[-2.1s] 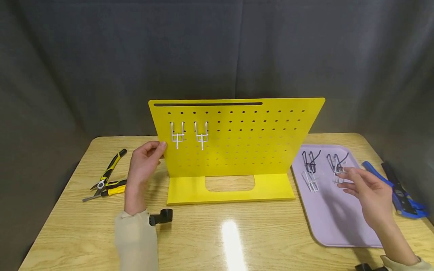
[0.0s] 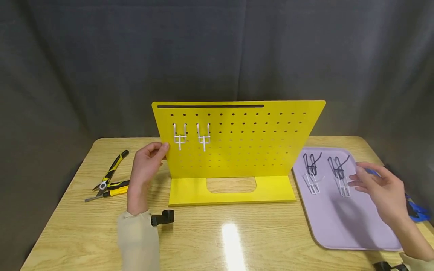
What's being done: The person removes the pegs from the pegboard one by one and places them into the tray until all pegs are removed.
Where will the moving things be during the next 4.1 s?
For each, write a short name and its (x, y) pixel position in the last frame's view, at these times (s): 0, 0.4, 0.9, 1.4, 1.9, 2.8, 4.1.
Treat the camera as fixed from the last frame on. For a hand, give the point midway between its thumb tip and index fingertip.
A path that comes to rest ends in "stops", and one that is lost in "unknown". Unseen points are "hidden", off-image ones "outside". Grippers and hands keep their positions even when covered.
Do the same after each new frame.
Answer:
white metal peg hook: (204, 137) (204, 137) (204, 137) (204, 137) (204, 137) (203, 137) (219, 149)
right hand: (348, 167) (316, 164) (277, 156) (243, 159) (216, 152) (203, 148) (220, 157)

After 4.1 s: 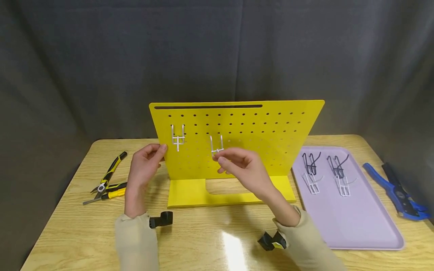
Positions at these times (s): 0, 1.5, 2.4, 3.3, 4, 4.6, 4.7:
white metal peg hook: (218, 150) (282, 173) (313, 192) (318, 207) stops
right hand: (218, 158) (279, 176) (310, 192) (319, 200) (321, 198) (329, 193) (326, 192)

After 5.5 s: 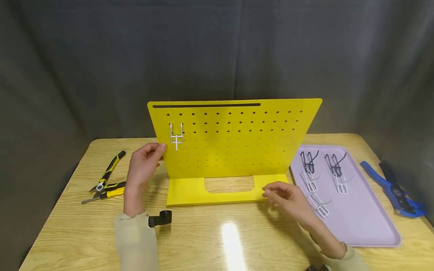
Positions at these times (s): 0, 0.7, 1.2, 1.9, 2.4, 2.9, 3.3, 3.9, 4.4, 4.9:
white metal peg hook: (176, 136) (176, 136) (176, 136) (176, 136) (176, 136) (176, 136) (177, 137) (176, 136) (177, 136) (187, 136)
right hand: (263, 188) (221, 175) (199, 161) (178, 148) (176, 146) (175, 149) (178, 147) (177, 148) (175, 150) (187, 151)

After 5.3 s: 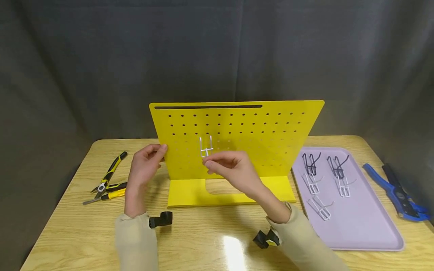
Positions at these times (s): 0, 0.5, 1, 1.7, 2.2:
white metal peg hook: (207, 150) (231, 157) (277, 166) (332, 183) (348, 202)
right hand: (208, 162) (231, 166) (280, 170) (334, 182) (350, 194)

